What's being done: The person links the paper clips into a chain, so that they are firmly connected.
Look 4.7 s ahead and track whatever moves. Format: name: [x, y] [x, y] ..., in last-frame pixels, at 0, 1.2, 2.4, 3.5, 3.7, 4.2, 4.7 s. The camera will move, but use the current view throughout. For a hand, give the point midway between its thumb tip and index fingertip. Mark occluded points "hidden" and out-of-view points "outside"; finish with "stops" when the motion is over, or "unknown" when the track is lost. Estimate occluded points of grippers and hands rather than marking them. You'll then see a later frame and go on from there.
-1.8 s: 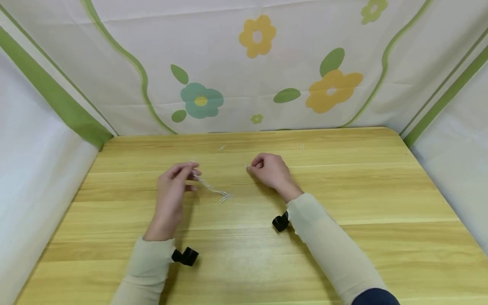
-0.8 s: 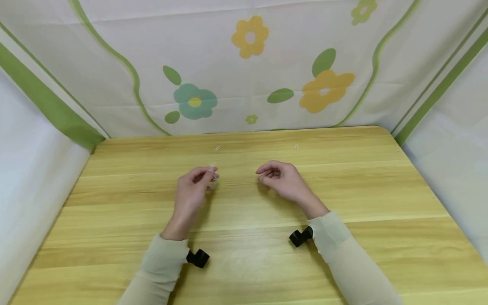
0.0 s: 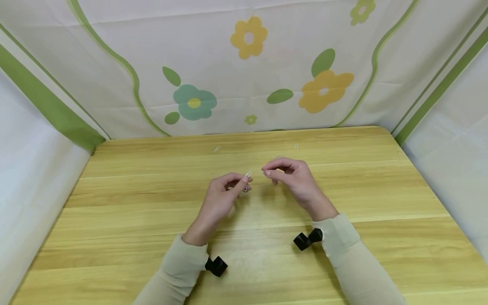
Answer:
white paper clip chain: [247, 186] [247, 192] [242, 196] stops
white paper clip: [265, 171] [255, 177] [254, 180] [250, 179] stops
right hand: [264, 172] [257, 175] [260, 179] [299, 148] [297, 147] [297, 154] [299, 154]

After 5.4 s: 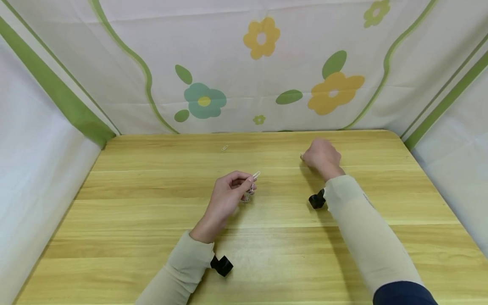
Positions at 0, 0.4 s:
right hand: [307, 160] [295, 158]

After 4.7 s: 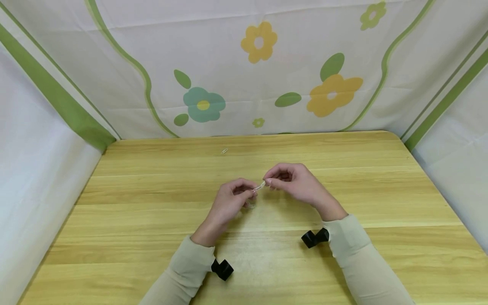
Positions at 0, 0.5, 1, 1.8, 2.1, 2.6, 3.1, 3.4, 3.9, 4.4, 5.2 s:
white paper clip chain: [249, 202] [250, 204] [226, 197] [144, 205] [153, 203] [169, 200] [221, 197] [203, 204] [217, 203] stops
white paper clip: [263, 184] [261, 186] [220, 172] [113, 182] [133, 175] [167, 170] [229, 172] [251, 172] [266, 174] stops
white paper clip: [224, 152] [224, 152] [224, 152] [224, 152] [226, 160] [248, 180] [268, 176] [272, 172] [274, 168] [271, 172] [277, 170]
left hand: [256, 191] [261, 191] [219, 177] [112, 183] [132, 178] [166, 174] [227, 178] [252, 178] [267, 180] stops
right hand: [266, 182] [263, 185] [260, 175] [223, 153] [227, 160] [250, 178] [270, 179] [274, 173] stops

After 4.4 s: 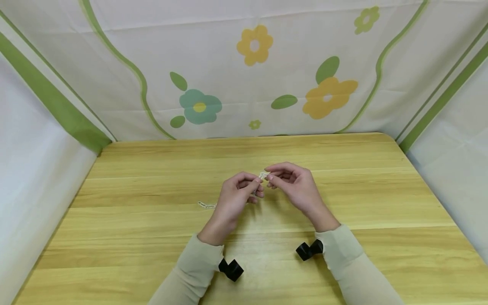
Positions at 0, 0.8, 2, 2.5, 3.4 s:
right hand: [268, 175] [270, 172] [265, 177] [266, 175] [278, 172]

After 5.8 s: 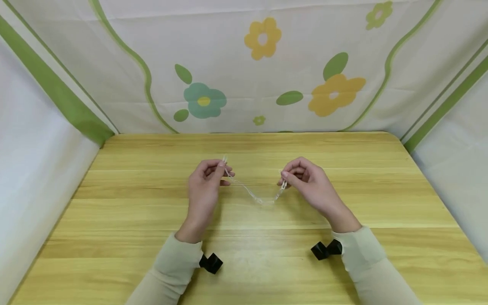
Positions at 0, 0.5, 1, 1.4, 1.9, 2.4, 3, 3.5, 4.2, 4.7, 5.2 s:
white paper clip chain: [257, 199] [266, 189] [270, 188] [270, 187] [268, 186] [263, 185] [262, 187] [265, 187] [271, 185] [273, 184] [265, 183]
white paper clip: [224, 160] [262, 166] [268, 172] [268, 171] [265, 171] [261, 169] [262, 169] [265, 171] hidden hidden hidden
left hand: [224, 163] [260, 172] [271, 179] [270, 179] [269, 178] [265, 177] [265, 177] [268, 180] [271, 183] [271, 185] [265, 179]
right hand: [283, 175] [272, 171] [273, 171] [272, 171] [270, 172] [267, 177] [268, 176] [271, 175] [275, 172] [276, 173] [272, 176]

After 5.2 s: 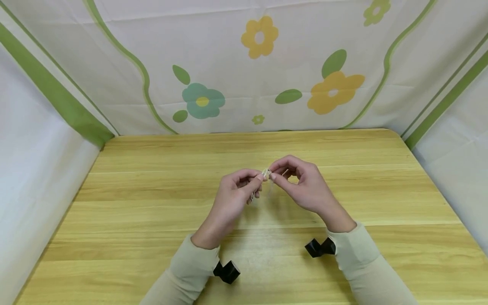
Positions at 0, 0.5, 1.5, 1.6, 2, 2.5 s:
left hand: [264, 178] [258, 176] [254, 180] [254, 179] [251, 171] [251, 171]
right hand: [271, 175] [274, 175] [282, 178] [281, 177] [280, 170] [281, 168]

